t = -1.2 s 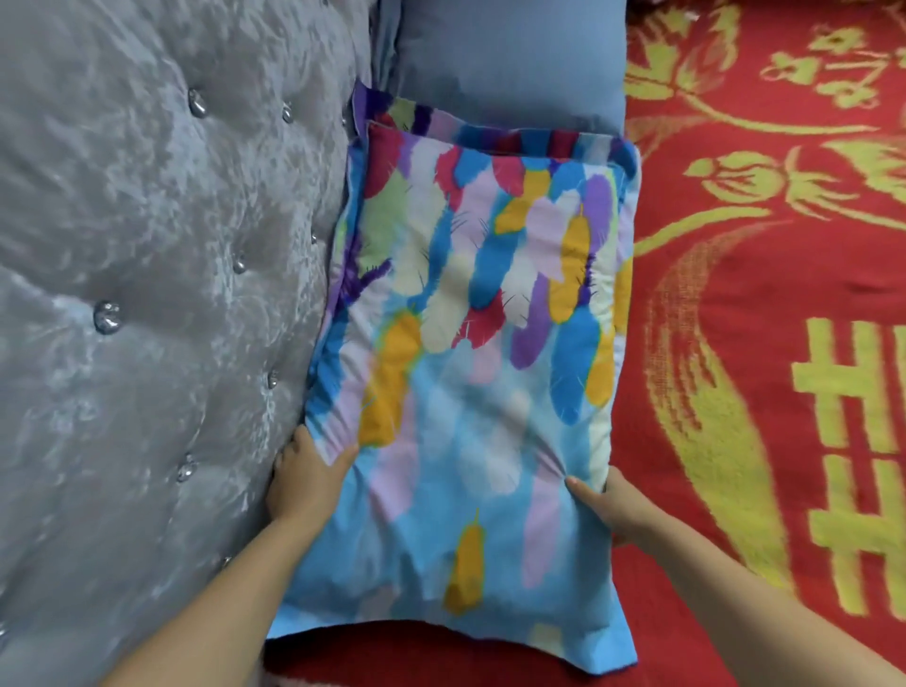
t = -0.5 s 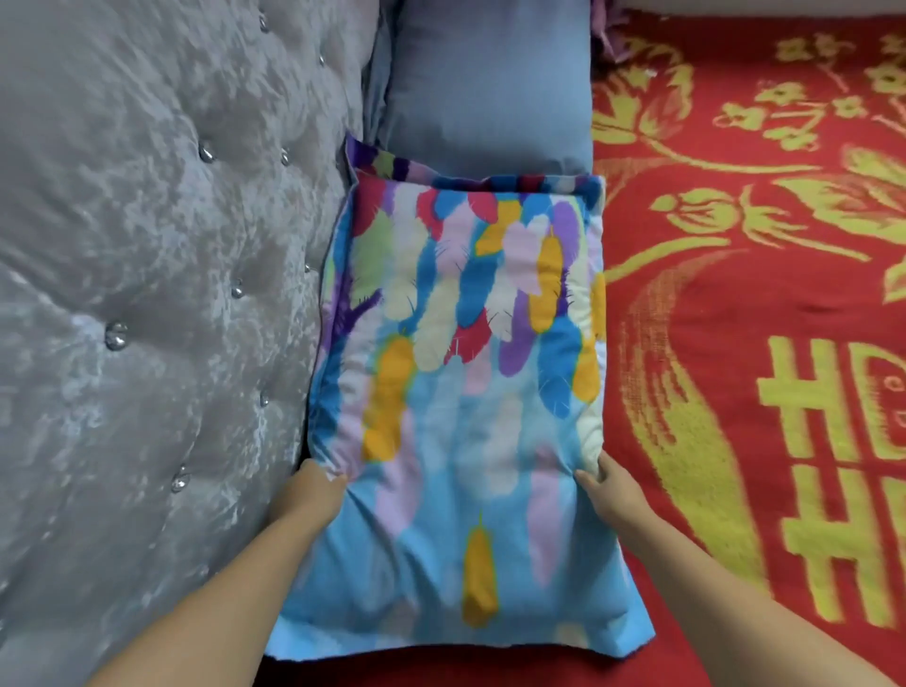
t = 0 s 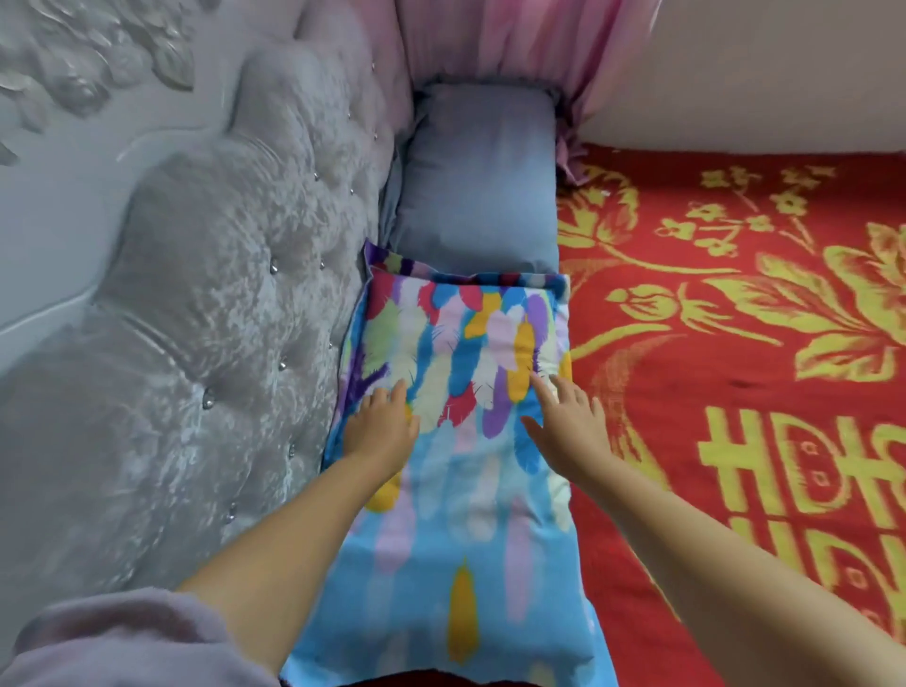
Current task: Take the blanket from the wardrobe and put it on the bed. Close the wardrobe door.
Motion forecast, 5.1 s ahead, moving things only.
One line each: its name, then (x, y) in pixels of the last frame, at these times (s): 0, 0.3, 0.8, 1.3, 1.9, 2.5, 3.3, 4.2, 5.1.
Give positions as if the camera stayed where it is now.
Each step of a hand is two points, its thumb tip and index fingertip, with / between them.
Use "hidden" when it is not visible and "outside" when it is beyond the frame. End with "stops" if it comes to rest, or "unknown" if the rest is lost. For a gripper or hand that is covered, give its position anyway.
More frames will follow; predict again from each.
left hand: (415, 413)/(399, 379) (487, 368)/(466, 326) (623, 589)/(554, 519) unknown
right hand: (524, 412)/(536, 368) (577, 361)/(579, 305) (792, 495)/(752, 409) outside unknown

